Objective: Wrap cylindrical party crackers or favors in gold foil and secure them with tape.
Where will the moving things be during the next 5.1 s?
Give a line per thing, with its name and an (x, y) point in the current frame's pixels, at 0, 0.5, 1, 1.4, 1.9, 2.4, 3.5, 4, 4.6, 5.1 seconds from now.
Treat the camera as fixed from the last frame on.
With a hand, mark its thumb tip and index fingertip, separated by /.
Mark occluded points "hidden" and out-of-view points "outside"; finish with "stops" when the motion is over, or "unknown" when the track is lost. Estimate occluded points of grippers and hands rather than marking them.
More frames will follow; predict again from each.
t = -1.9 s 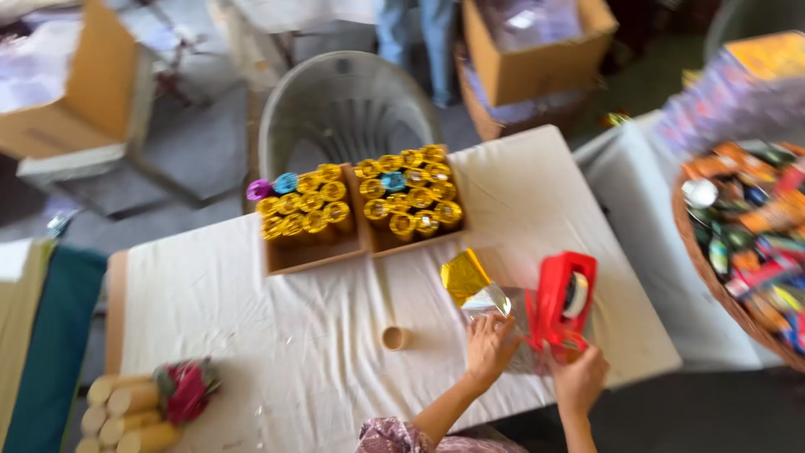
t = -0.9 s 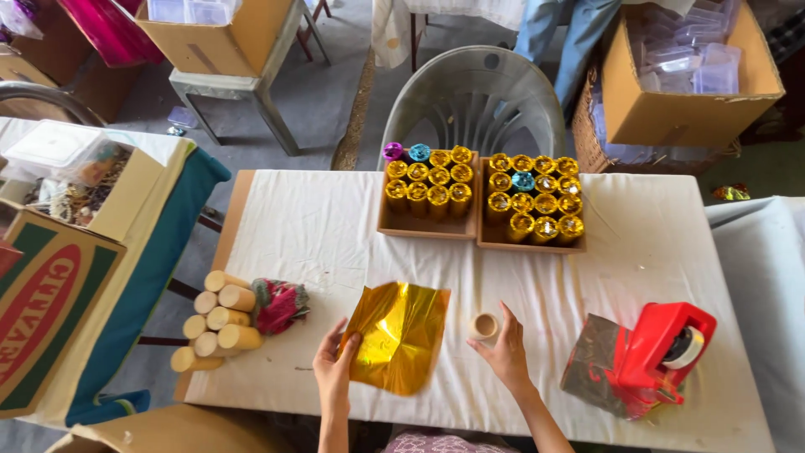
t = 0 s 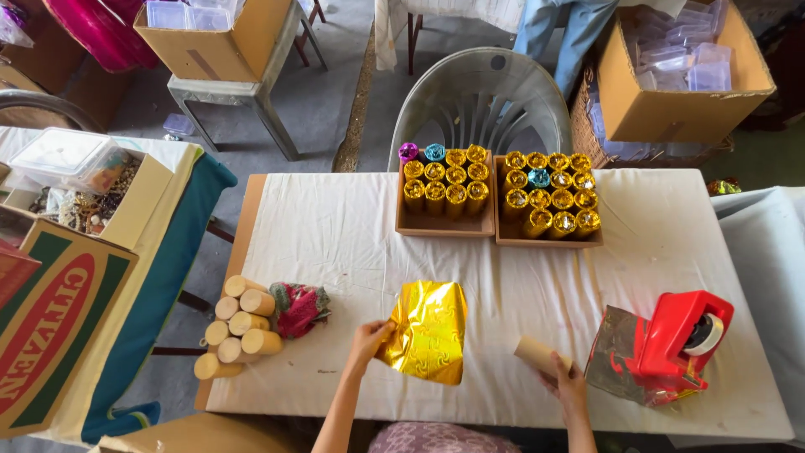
gold foil sheet with silver back: (426, 331) (442, 282) (474, 289) (465, 322) (465, 316) (455, 321) (465, 309) (474, 313) (491, 314) (485, 316)
cardboard tube: (542, 356) (544, 365) (547, 370) (547, 367) (550, 347) (462, 355) (482, 338) (478, 334) (494, 346) (488, 349)
left hand: (391, 324)/(393, 327) (416, 267)/(412, 263) (485, 328)/(489, 322) (479, 361)/(479, 357) (483, 377)/(488, 354) (494, 401)/(496, 369) (497, 409)/(508, 373) (495, 412)/(505, 378) (463, 378)/(465, 355) (450, 355)/(456, 340)
right hand: (555, 354)/(552, 355) (552, 366)/(550, 359) (554, 372)/(552, 366) (556, 368)/(554, 364) (563, 349)/(561, 343) (469, 357)/(469, 345) (489, 343)/(491, 331) (483, 342)/(486, 327) (501, 367)/(496, 337) (500, 372)/(488, 343)

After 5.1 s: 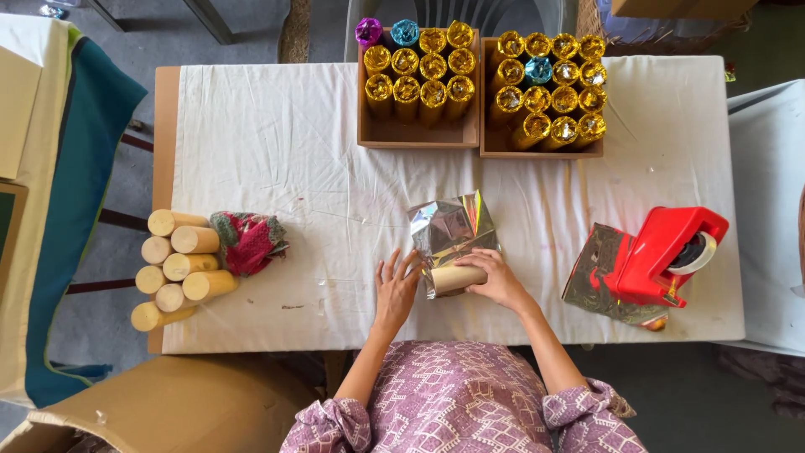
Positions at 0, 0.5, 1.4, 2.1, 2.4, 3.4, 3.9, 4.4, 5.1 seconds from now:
gold foil sheet with silver back: (454, 235) (458, 235) (466, 247) (456, 249) (459, 240) (457, 243) (452, 249) (456, 252) (454, 256)
left hand: (416, 278)/(422, 263) (420, 280)/(422, 269) (441, 299)/(448, 271) (440, 290)/(439, 266) (447, 288)/(443, 266) (442, 271)/(438, 260) (436, 268)/(434, 255) (437, 290)/(437, 262) (441, 290)/(440, 260)
right hand: (468, 293)/(457, 264) (465, 297)/(453, 267) (462, 294)/(454, 260) (451, 290)/(451, 264) (453, 288)/(449, 266) stops

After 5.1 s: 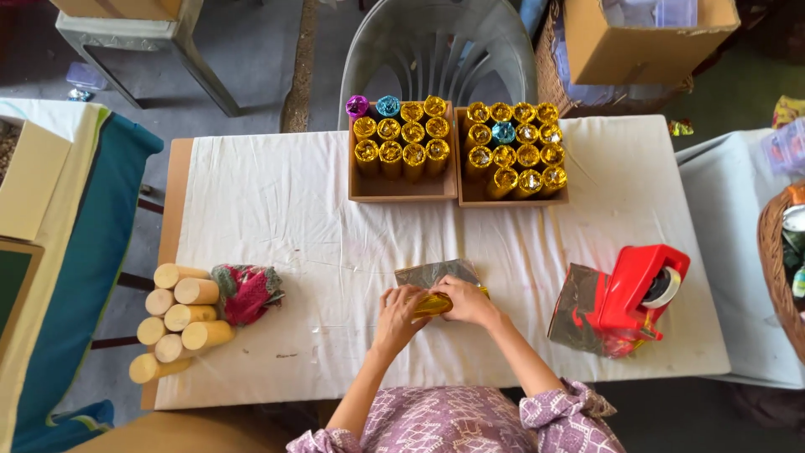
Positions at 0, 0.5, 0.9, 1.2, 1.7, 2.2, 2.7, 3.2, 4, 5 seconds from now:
gold foil sheet with silver back: (439, 287) (437, 292) (440, 294) (438, 291) (441, 292) (443, 297) (444, 296) (446, 295) (438, 306) (442, 303)
left hand: (428, 319)/(425, 290) (429, 316)/(423, 287) (430, 316)/(420, 292) (428, 318)/(418, 293) (404, 289)/(390, 270) (411, 288)/(406, 285) (431, 302)/(413, 268) (432, 301)/(415, 266) (431, 303)/(417, 270) (430, 316)/(432, 298)
right hand: (443, 316)/(431, 291) (444, 317)/(433, 290) (445, 321)/(433, 291) (446, 320)/(434, 293) (446, 321)/(434, 292) (446, 324)/(436, 296) (445, 323)/(437, 291) (445, 322)/(438, 282) (448, 314)/(435, 266) (449, 305)/(444, 289)

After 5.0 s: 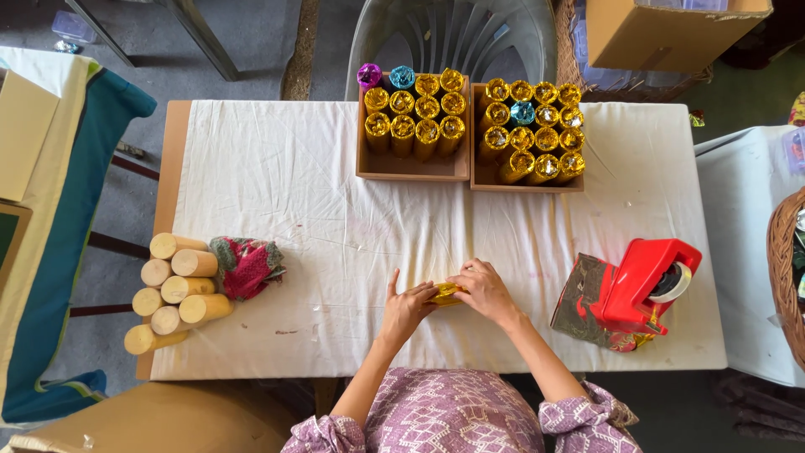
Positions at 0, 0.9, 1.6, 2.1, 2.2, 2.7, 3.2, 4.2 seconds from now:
left hand: (434, 306)/(436, 288) (432, 294)/(433, 282) (415, 296)/(388, 274) (432, 299)/(431, 279) stops
right hand: (454, 295)/(449, 280) (447, 302)/(443, 283) (447, 299)/(443, 284) (470, 293)/(504, 263) (475, 291)/(511, 265) (458, 293)/(482, 257) (456, 290)/(473, 273) (445, 297)/(447, 268)

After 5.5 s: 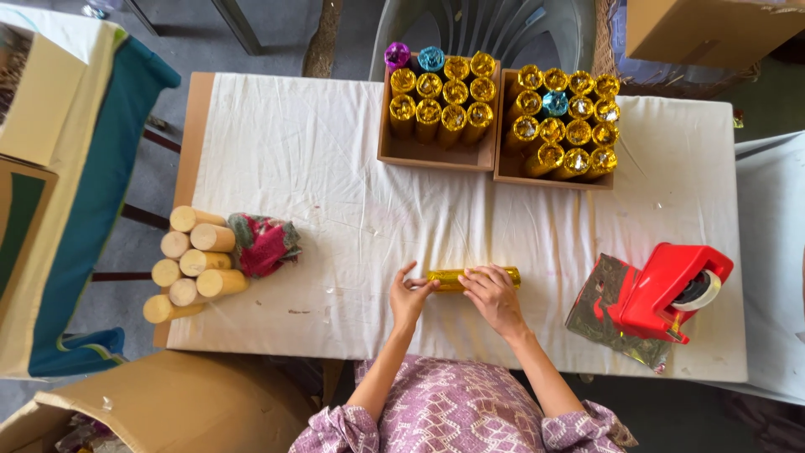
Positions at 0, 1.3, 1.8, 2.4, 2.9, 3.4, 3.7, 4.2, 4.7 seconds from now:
left hand: (438, 283)/(415, 262) (452, 285)/(453, 268) (453, 284)/(454, 270) (458, 284)/(456, 265) (457, 282)/(457, 265) (454, 280)/(454, 265) (455, 277)/(455, 268) (453, 274)/(453, 269) (448, 274)/(451, 255)
right hand: (467, 294)/(462, 277) (467, 289)/(465, 270) (488, 277)/(520, 251) (490, 275)/(526, 249) (479, 279)/(512, 245) (477, 275)/(503, 240) (502, 270)/(523, 246) (461, 285)/(452, 258) (462, 277)/(457, 258)

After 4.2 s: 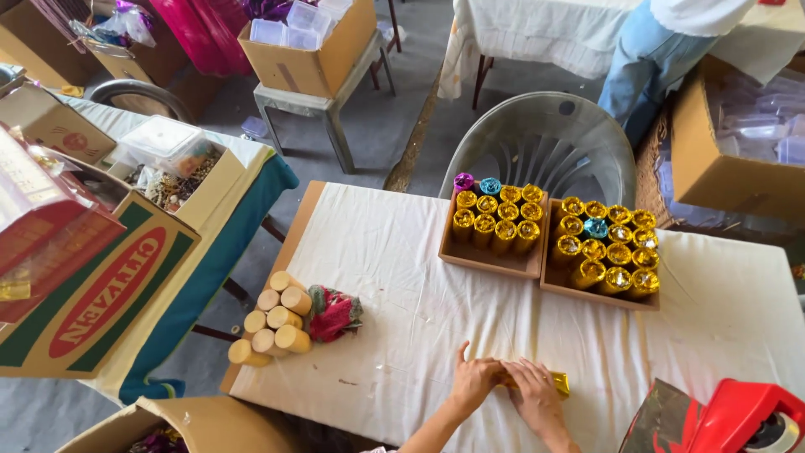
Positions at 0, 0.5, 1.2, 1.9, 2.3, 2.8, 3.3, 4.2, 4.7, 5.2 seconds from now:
gold foil sheet with silver back: (528, 377) (523, 372) (525, 371) (534, 367) (535, 365) (534, 361) stops
cardboard tube: (528, 377) (523, 372) (525, 371) (534, 367) (535, 365) (534, 361) stops
left hand: (503, 377)/(503, 371) (498, 376)/(502, 357) (502, 376)/(502, 354) (505, 377)/(508, 358) (505, 375)/(507, 357) (503, 376)/(503, 357) (495, 369)/(495, 349) (499, 365)/(499, 345) stops
right hand: (510, 388)/(503, 358) (512, 382)/(509, 361) (514, 380)/(511, 361) (524, 377)/(521, 359) (520, 382)/(520, 353) (706, 431)/(704, 422) outside outside outside outside

